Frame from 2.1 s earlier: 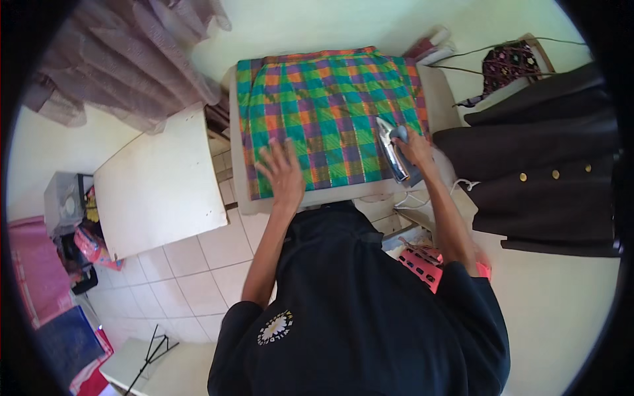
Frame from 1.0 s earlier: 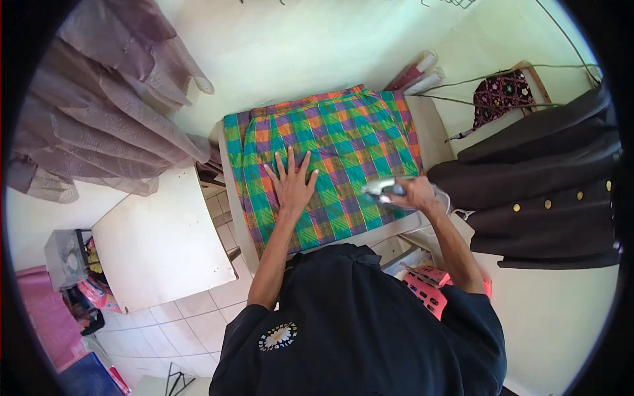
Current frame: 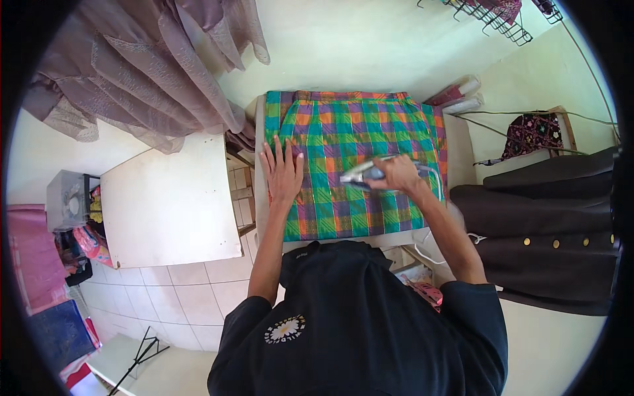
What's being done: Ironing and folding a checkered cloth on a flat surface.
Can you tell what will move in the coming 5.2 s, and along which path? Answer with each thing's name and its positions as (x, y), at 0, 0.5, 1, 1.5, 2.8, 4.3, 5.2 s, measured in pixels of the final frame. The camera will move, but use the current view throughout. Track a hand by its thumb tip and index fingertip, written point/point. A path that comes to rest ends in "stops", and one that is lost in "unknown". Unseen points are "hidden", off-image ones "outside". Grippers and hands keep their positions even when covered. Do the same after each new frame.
blue and silver clothes iron: (368, 176) (333, 178) (317, 158) (322, 142) (345, 129) (420, 128) (427, 151)
left hand: (300, 155)/(286, 139) (283, 161)/(283, 144) (282, 153)/(279, 140) (288, 161)/(274, 146) (320, 127)/(308, 111) (387, 135)/(385, 116) (383, 132)/(381, 113)
right hand: (367, 181)/(377, 163) (332, 184)/(336, 164) (312, 163)/(322, 145) (312, 140)/(328, 128) (334, 124)/(351, 117) (415, 119)/(429, 124) (420, 142)/(434, 147)

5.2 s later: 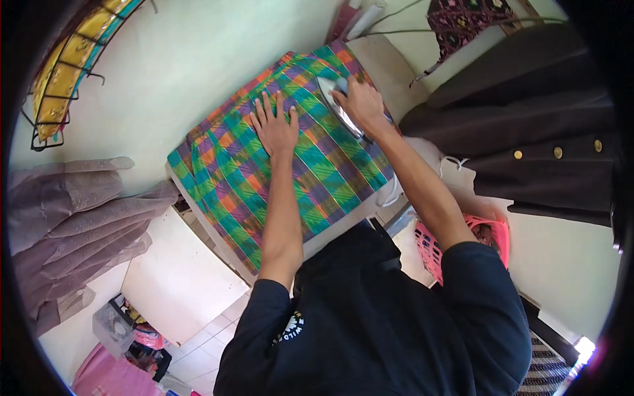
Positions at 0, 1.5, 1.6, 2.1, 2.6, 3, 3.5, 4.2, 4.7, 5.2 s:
blue and silver clothes iron: (341, 105) (404, 108) (404, 108) (404, 108) (404, 108) (404, 108) (401, 95) (307, 166) (295, 139) (296, 133)
left hand: (291, 108)/(277, 91) (238, 249)/(230, 253) (241, 255)/(237, 258) (246, 259)/(248, 265) (250, 261)/(250, 268) (238, 216)/(223, 215) (302, 152)/(287, 135) (282, 149)/(266, 134) (287, 142)/(268, 132) (280, 121)/(265, 108)
right hand: (333, 94)/(353, 88) (390, 125)/(389, 109) (392, 123)/(391, 109) (399, 145)/(405, 135) (399, 147)/(403, 143) (401, 108)/(408, 95) (403, 84)/(413, 73) (296, 148)/(305, 128) (288, 120)/(294, 101) (289, 114)/(297, 96)

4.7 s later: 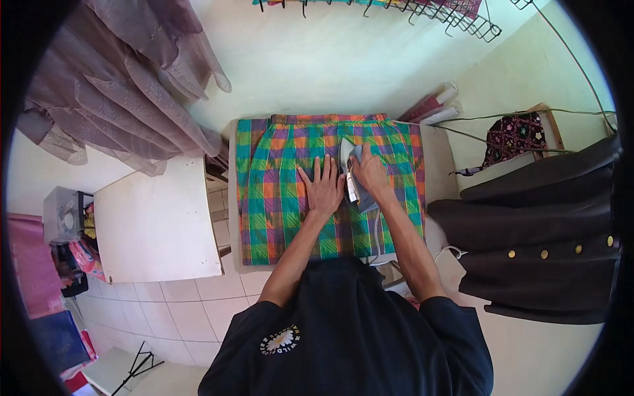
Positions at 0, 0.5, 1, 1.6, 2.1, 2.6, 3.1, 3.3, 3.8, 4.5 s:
blue and silver clothes iron: (354, 174) (357, 170) (354, 172) (356, 160) (359, 161) (372, 184) (389, 200) (395, 192) (371, 161) (288, 139)
left hand: (342, 175)/(331, 158) (344, 157)/(339, 139) (338, 148)/(336, 136) (343, 147)/(338, 131) (350, 142)/(341, 127) (343, 153)/(336, 133) (362, 210)/(361, 183) (363, 218)/(363, 192) (312, 156)/(302, 138) (283, 153)/(272, 137)
right hand: (353, 158)/(366, 148) (356, 155)/(369, 146) (355, 160)/(366, 148) (354, 148)/(366, 134) (356, 151)/(370, 139) (371, 175)/(385, 164) (387, 186)/(403, 174) (394, 179)/(408, 173) (366, 151)/(380, 140) (283, 132)/(297, 119)

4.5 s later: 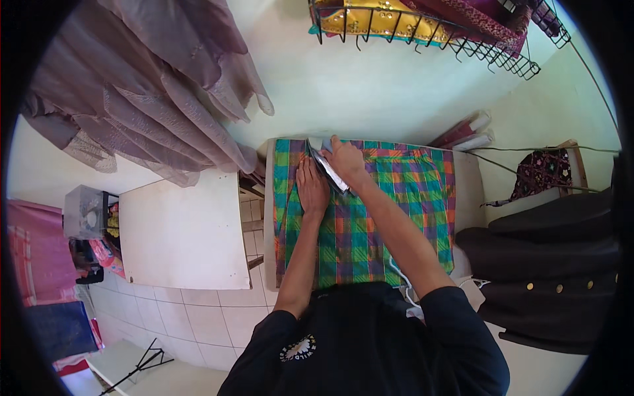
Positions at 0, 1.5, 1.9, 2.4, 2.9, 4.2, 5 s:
blue and silver clothes iron: (327, 162) (375, 171) (385, 169) (401, 173) (414, 172) stops
left hand: (320, 174)/(310, 157) (360, 165)/(352, 147) (382, 164)/(374, 149) (390, 167)/(378, 152) (398, 170)/(392, 155) (395, 174)/(396, 158) (397, 174)/(397, 157)
right hand: (321, 153)/(335, 141) (365, 157)/(378, 146) (378, 151)/(392, 147) (397, 157)/(410, 151) (410, 159)/(424, 155) (416, 156)/(430, 154) (420, 159)/(432, 161)

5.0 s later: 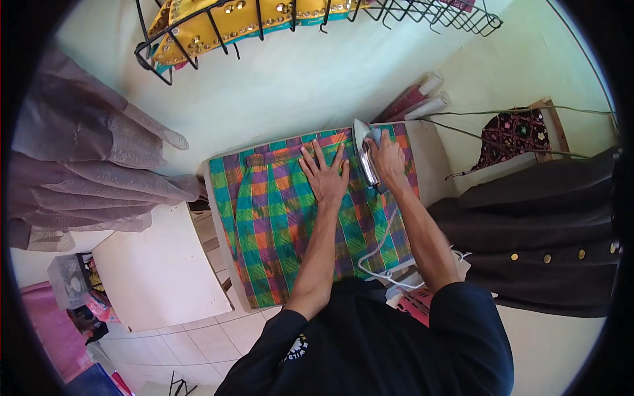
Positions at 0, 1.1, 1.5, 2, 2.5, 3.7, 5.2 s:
blue and silver clothes iron: (369, 153) (393, 210) (388, 212) (374, 227) (358, 210) (352, 178) (391, 174)
left hand: (345, 161)/(342, 142) (339, 169)/(328, 149) (312, 210)/(308, 190) (308, 214)/(301, 192) (305, 212)/(296, 193) (340, 170)/(329, 151) (356, 171)/(350, 151)
right hand: (368, 139)/(382, 138) (394, 197)/(407, 193) (387, 206)/(397, 190) (370, 228)/(385, 215) (349, 202)/(365, 194) (343, 165)/(362, 159) (390, 158)/(405, 165)

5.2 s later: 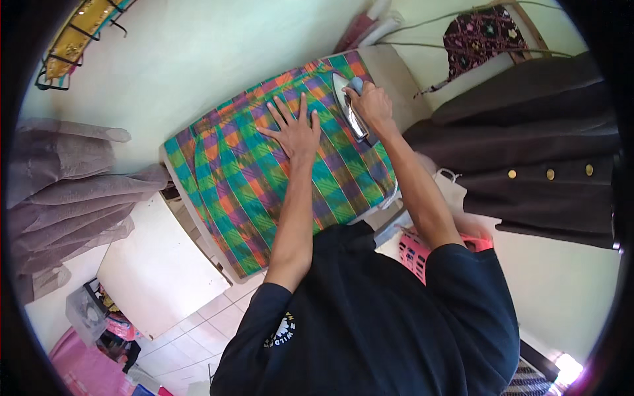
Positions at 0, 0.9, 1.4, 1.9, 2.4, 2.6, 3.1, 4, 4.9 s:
blue and silver clothes iron: (353, 107) (357, 170) (344, 167) (315, 172) (294, 155) (294, 117) (290, 137) (246, 140) (235, 161)
left hand: (314, 113)/(303, 94) (280, 209)/(267, 188) (264, 218)/(249, 203) (281, 193)/(265, 177) (255, 174)/(244, 158) (255, 174)/(245, 157) (242, 170)/(232, 160) (202, 151)/(198, 153) (211, 194)/(202, 194)
right hand: (347, 90)/(366, 94) (357, 169)/(374, 158) (340, 165)/(355, 150) (314, 177)/(325, 154) (292, 161)/(302, 138) (278, 110)/(299, 98) (291, 143)/(296, 120) (234, 142)/(247, 119) (220, 164)/(232, 141)

